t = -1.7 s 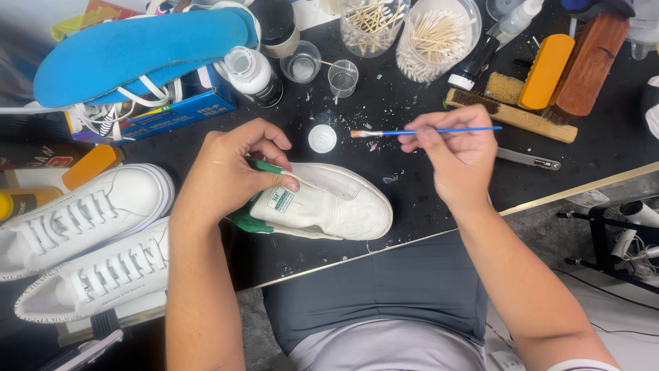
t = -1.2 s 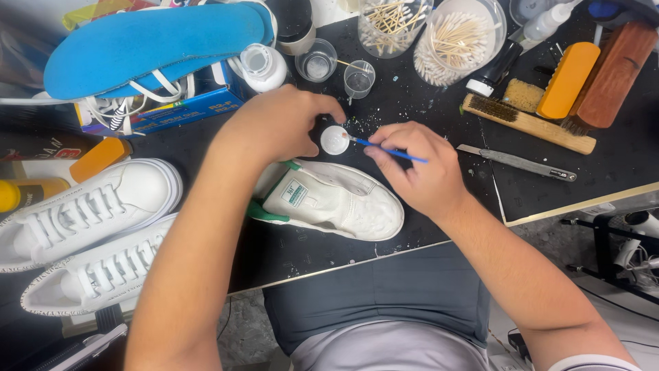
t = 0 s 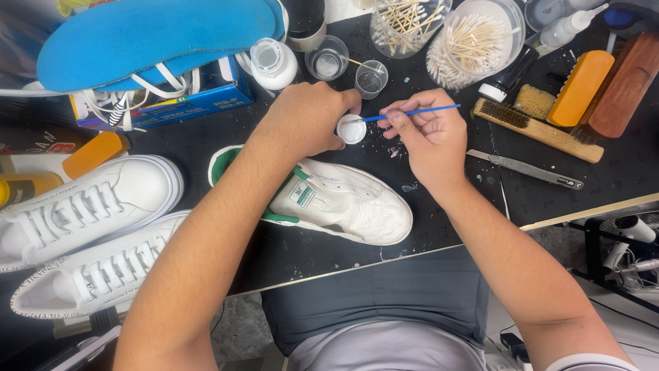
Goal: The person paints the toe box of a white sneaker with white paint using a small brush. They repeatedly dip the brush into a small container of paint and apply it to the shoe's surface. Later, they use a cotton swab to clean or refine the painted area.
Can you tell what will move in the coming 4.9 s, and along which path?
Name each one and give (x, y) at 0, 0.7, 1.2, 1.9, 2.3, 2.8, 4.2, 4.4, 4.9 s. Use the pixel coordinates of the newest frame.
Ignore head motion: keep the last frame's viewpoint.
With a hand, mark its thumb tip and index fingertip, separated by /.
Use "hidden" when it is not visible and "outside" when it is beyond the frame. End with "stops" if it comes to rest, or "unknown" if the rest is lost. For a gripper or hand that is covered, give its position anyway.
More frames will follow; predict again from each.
white sneaker with green lining: (321, 199) (321, 199) (321, 199) (314, 194) (316, 196) (315, 194) stops
small blue paintbrush: (404, 113) (405, 111) (409, 110) (461, 182) (444, 197) (440, 191) (441, 205) (439, 210) (435, 215)
left hand: (336, 146)/(349, 114) (338, 143)/(352, 112) (335, 139)/(351, 111) (340, 221)/(323, 207) (333, 245)/(325, 220) (331, 246)/(331, 215) (333, 246)/(327, 212) (333, 248)/(331, 210) (334, 251)/(334, 210)
right hand: (395, 114)/(406, 106) (399, 111)/(410, 105) (402, 106)/(412, 102) (471, 178)/(481, 169) (447, 194)/(461, 186) (440, 185)/(454, 176) (437, 209)/(450, 200) (434, 215)/(447, 206) (427, 221)/(438, 214)

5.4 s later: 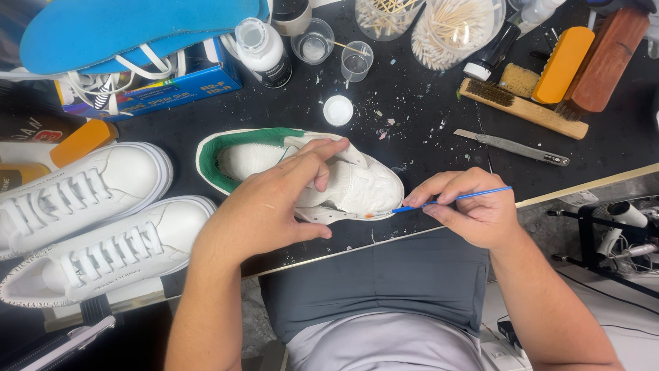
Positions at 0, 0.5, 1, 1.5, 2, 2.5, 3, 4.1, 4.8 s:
white sneaker with green lining: (302, 175) (308, 174) (305, 175) (306, 175) (308, 175) (300, 192) (294, 202) (306, 204) (302, 183)
small blue paintbrush: (439, 202) (451, 170) (430, 160) (449, 161) (486, 165) (457, 130) (394, 26) outside outside
left hand: (326, 238)/(317, 186) (343, 244)/(311, 187) (341, 232)/(308, 190) (336, 229)/(303, 189) (327, 206)/(294, 188) (274, 203)/(262, 196) (265, 238)/(255, 209) (261, 179)/(245, 168) (255, 114)/(231, 128)
right hand: (433, 210)/(443, 201) (452, 172)/(465, 162) (435, 159)/(446, 150) (451, 161)/(463, 152) (485, 165)/(496, 156) (467, 140)/(470, 135) (415, 55)/(428, 57) (491, 10)/(487, 4) (453, 65)/outside

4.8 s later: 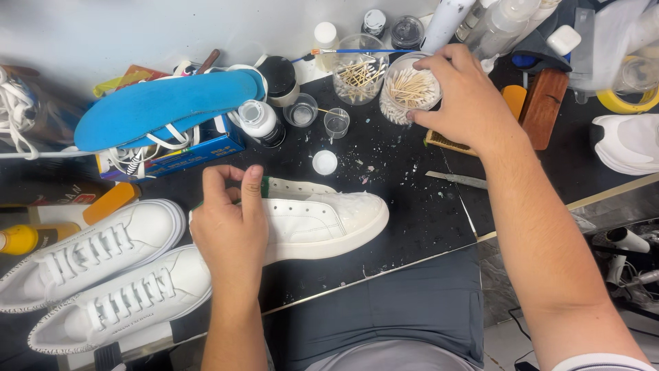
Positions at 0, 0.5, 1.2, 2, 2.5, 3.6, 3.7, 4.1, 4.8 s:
cotton swab: hidden hidden (426, 86) (400, 203) (399, 195) (389, 183) (391, 187) (387, 196) (382, 198)
left hand: (258, 168)/(240, 180) (280, 168)/(253, 176) (284, 166)/(253, 174) (206, 268)/(211, 247) (217, 292)/(233, 262) (299, 272)/(280, 245) stops
right hand: (414, 121)/(420, 64) (409, 93)/(422, 85) (439, 89)/(431, 85) (407, 197)/(403, 197) (403, 191)/(400, 190) (387, 188)/(383, 181) (390, 193)/(386, 184) (378, 207)/(377, 196) (376, 208)/(372, 197)

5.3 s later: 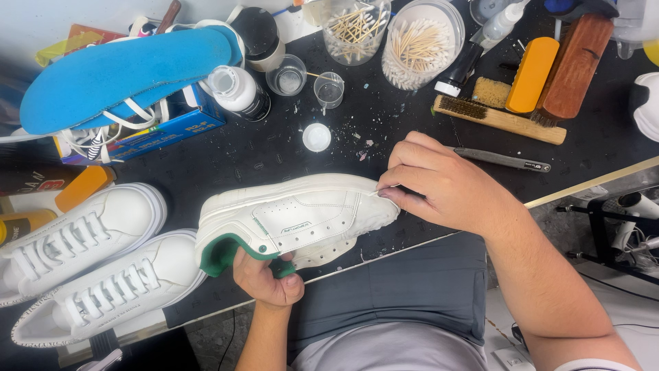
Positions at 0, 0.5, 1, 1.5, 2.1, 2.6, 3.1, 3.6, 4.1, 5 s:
white sneaker with green lining: (297, 221) (296, 221) (298, 220) (298, 223) (327, 208) (291, 208) (299, 215) stops
cotton swab: (391, 189) (407, 186) (409, 190) (416, 194) (472, 168) (432, 158) (396, 169) (394, 173) (404, 173) (413, 203)
left hand: (296, 273)/(283, 238) (295, 272)/(277, 232) (296, 273)/(270, 229) (296, 275)/(269, 232) (330, 242)/(303, 212) (290, 247)/(267, 223) (295, 258)/(266, 222) (296, 259)/(266, 220) stops
right hand: (386, 199)/(384, 189) (399, 201)/(398, 190) (400, 202)/(399, 192) (409, 205)/(410, 195) (469, 166)/(467, 172) (428, 161)/(440, 151) (394, 176)/(397, 168) (390, 180)/(395, 173) (409, 186)/(406, 173) (412, 212)/(410, 200)

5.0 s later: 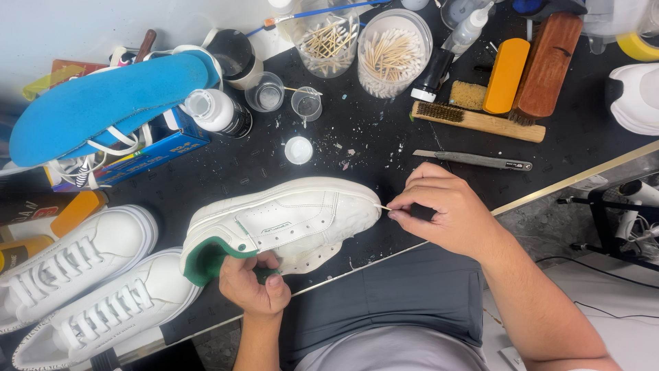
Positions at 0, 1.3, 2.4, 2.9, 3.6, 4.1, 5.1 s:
clear cotton swab tub with hinged lid: (394, 53) (394, 53) (384, 58) (390, 51) (382, 59) (385, 58) (389, 61)
right hand: (393, 218)/(390, 207) (393, 214)/(389, 202) (393, 41)/(390, 29) (407, 84)/(410, 4) (393, 48)/(385, 34) (398, 44)/(390, 39) (419, 50)/(389, 44)

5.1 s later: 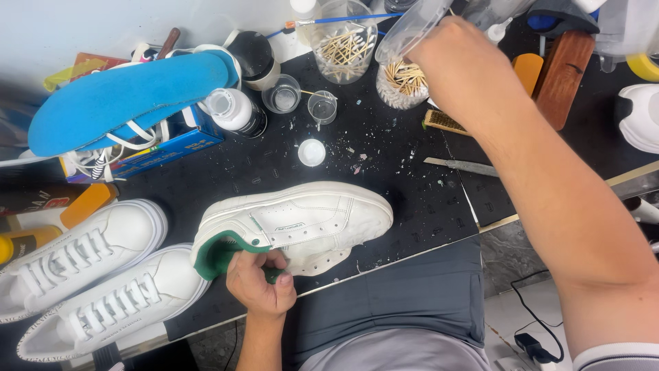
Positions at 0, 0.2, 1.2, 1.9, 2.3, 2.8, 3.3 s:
white sneaker with green lining: (291, 228) (292, 227) (294, 223) (294, 222) (295, 223) (294, 220) (302, 215)
cotton swab: hidden (437, 75) (390, 193) (393, 196) (396, 199) (395, 192) (424, 194)
left hand: (289, 269)/(262, 232) (290, 268)/(263, 229) (291, 263)/(263, 227) (291, 264)/(263, 226) (291, 264)/(264, 226) (290, 255)/(262, 221) (275, 232)/(265, 204)
right hand: (438, 60)/(409, 53) (468, 78)/(445, 76) (408, 190)/(391, 192) (412, 194)/(397, 195) (414, 198)/(398, 198) (417, 187)/(400, 188) (429, 197)/(428, 192)

